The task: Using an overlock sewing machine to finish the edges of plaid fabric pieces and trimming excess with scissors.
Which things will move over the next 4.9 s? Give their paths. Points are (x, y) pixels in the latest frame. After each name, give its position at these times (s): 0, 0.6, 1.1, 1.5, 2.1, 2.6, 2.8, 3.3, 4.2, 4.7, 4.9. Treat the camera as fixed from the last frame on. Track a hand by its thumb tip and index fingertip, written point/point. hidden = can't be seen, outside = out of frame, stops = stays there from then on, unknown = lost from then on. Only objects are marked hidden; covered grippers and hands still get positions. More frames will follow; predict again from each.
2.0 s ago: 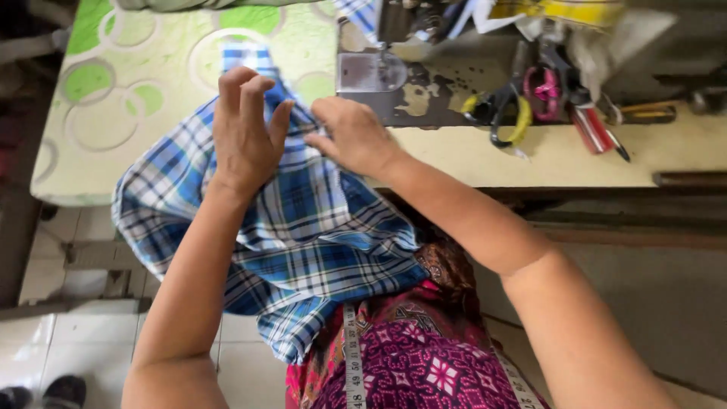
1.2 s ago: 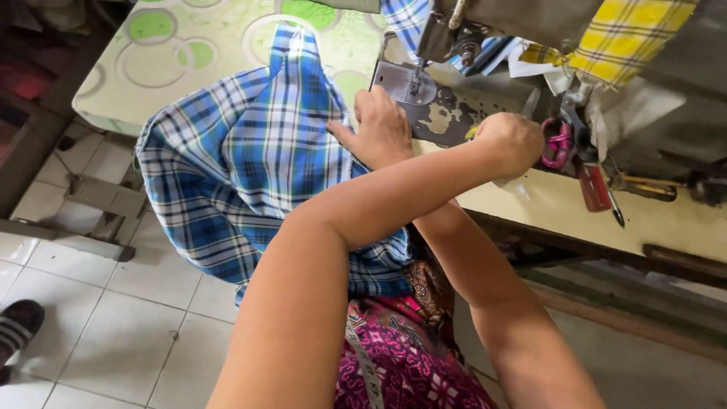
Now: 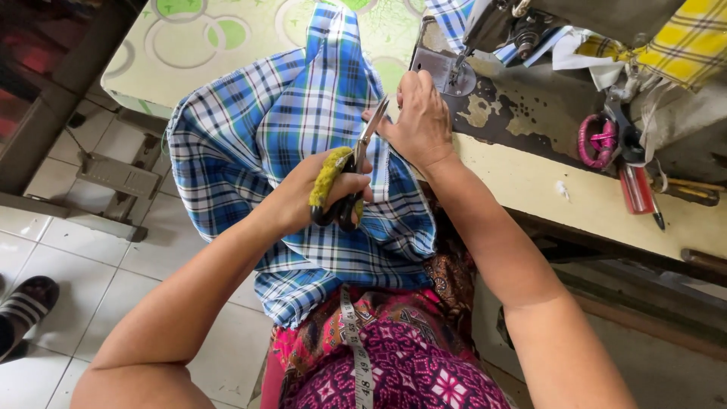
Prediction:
blue and white plaid garment: (298, 159) (306, 170) (304, 181) (300, 175) (301, 168) (298, 164) (298, 164) (310, 164) (314, 187) (312, 182) (309, 184)
scissors with yellow-wrapped black handles: (346, 173) (295, 93) (291, 103) (311, 92) (321, 78) (317, 74) (324, 74) (458, 128) (534, 132) stops
left hand: (367, 175)/(368, 178) (318, 98)/(316, 85) (319, 121)/(320, 107) (333, 107)/(344, 101) (335, 87)/(352, 89) (340, 80)/(348, 80) (340, 81)/(344, 72) (438, 151)/(439, 134) (334, 109)/(313, 70) (298, 84)/(306, 62) (294, 87)/(303, 63)
right hand: (363, 109)/(404, 101) (372, 100)/(389, 101) (353, 24)/(355, 31) outside/(378, 10) outside/(379, 6) (387, 7)/(386, 23) (395, 221)/(386, 215) (345, 206)/(344, 163) (446, 198)/(461, 172) (434, 205)/(452, 185) (306, 207)/(300, 137)

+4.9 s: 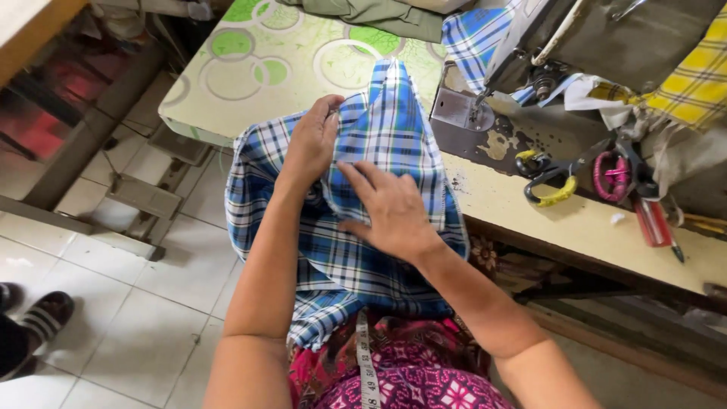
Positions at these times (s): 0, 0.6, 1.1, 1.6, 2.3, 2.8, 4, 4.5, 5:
blue and white plaid garment: (343, 204) (370, 190) (378, 201) (378, 195) (375, 198) (367, 202) stops
left hand: (334, 118)/(343, 97) (364, 132)/(356, 120) (399, 106)/(392, 81) (392, 95)/(393, 89) (396, 103)/(403, 100) (402, 105)/(408, 93) (397, 99)/(399, 95) (393, 85)/(392, 84) (398, 91)/(399, 92)
right hand: (340, 226)/(340, 161) (580, 165)/(599, 139) (440, 132)/(431, 113) (405, 115)/(421, 94) (471, 119)/(458, 73) (431, 104)/(421, 95) (408, 107)/(409, 107) (444, 143)/(441, 138) (401, 94)/(408, 86)

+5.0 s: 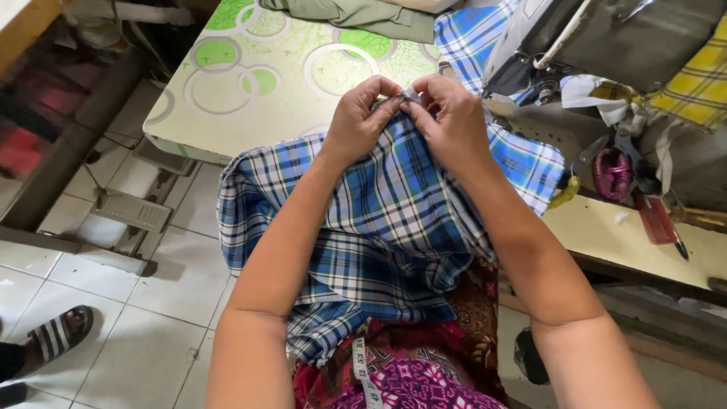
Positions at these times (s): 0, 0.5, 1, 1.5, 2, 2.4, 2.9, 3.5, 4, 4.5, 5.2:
blue and white plaid garment: (373, 216) (371, 216) (357, 211) (358, 215) (363, 209) (352, 209) (336, 237) (367, 242) (351, 240) (354, 241) (359, 229)
left hand: (401, 100)/(402, 101) (397, 101)/(402, 93) (392, 75)/(393, 82) (397, 79)/(398, 82) (391, 56)/(393, 61) (368, 43)/(372, 46) (233, 108)/(224, 88) (454, 144)/(448, 144) (423, 120)/(425, 115) (426, 122)/(428, 118) (425, 123)/(429, 122)
right hand: (404, 103)/(412, 95) (404, 96)/(413, 101) (426, 108)/(421, 101) (425, 106)/(420, 104) (467, 151)/(446, 141) (427, 153)/(436, 153) (346, 196)/(339, 204) (429, 259)/(424, 250) (437, 143)/(425, 113) (510, 153)/(514, 138) (486, 110)/(490, 113)

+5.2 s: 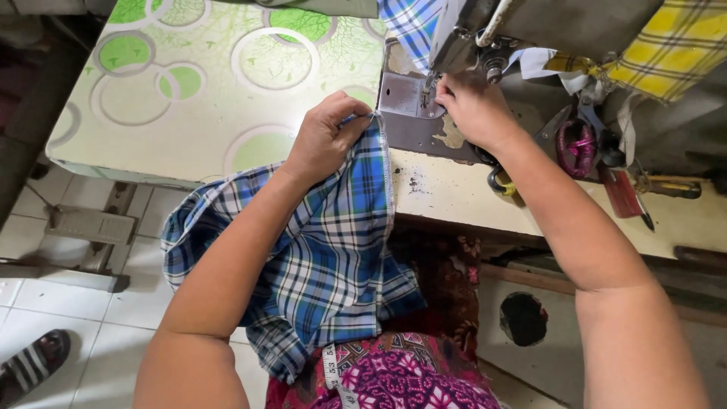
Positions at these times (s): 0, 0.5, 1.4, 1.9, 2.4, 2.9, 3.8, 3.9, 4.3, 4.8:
blue and white plaid garment: (307, 244) (307, 244) (317, 249) (328, 241) (333, 235) (335, 236) (329, 234) (330, 229) (326, 222) (324, 221)
left hand: (367, 120)/(370, 118) (365, 119)/(368, 119) (398, 135)/(398, 136) (410, 134)/(405, 126) (410, 128)/(403, 129) (411, 130)/(405, 123) (417, 168)/(411, 138) (418, 159)/(412, 129) (418, 144)/(413, 114) (415, 141)/(418, 110)
right hand: (437, 95)/(442, 98) (444, 104)/(438, 97) (405, 137)/(411, 134) (421, 133)/(424, 130) (455, 121)/(437, 116) (445, 152)/(425, 136) (454, 157)/(426, 134) (452, 147)/(425, 124) (450, 136)/(426, 109) (448, 134)/(426, 107)

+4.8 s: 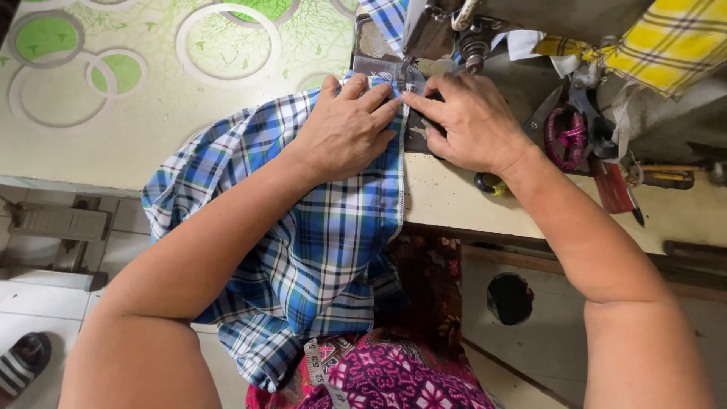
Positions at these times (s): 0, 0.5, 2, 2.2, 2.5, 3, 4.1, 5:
left hand: (393, 133)/(395, 98) (396, 132)/(392, 106) (394, 128)/(389, 104) (396, 127)/(391, 103) (393, 127)/(388, 105) (393, 131)/(390, 108) (396, 127)/(391, 101) (217, 225)/(123, 196)
right hand: (429, 124)/(405, 93) (422, 75)/(424, 78) (624, 143)/(616, 140) (680, 166)/(706, 142) (643, 176)/(665, 164) (638, 183)/(662, 165) (645, 174)/(659, 142) (375, 257)/(371, 232)

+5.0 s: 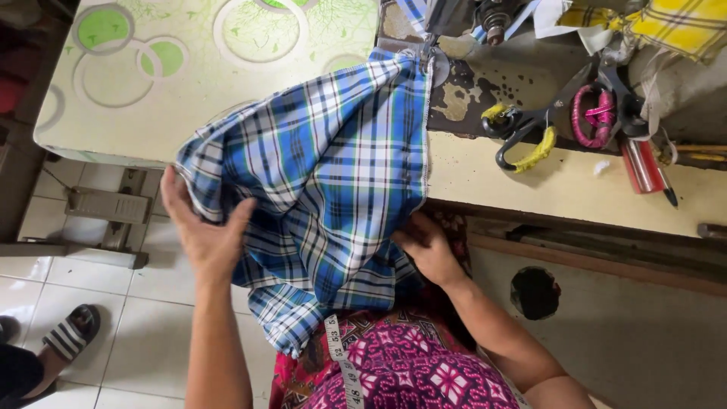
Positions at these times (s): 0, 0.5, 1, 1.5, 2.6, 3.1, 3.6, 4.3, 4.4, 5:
blue and white plaid garment: (312, 193) (277, 149) (265, 165) (269, 167) (268, 167) (264, 166) (265, 163) (266, 161) (267, 159) (262, 155)
left hand: (247, 199)/(166, 169) (108, 82)/(90, 9) (419, 169)/(404, 148) (388, 144)/(386, 149) (382, 153)/(392, 136) (381, 141)/(390, 127) (403, 157)/(408, 146) (418, 174)/(406, 172) (415, 177)/(406, 171) (419, 189)/(409, 160)
right hand: (394, 236)/(391, 212) (384, 255)/(411, 228) (348, 296)/(355, 271) (382, 294)/(374, 265) (416, 140)/(414, 114) (400, 156)/(401, 133) (392, 214)/(392, 197) (404, 232)/(393, 224) (433, 220)/(421, 220) (453, 117)/(421, 107)

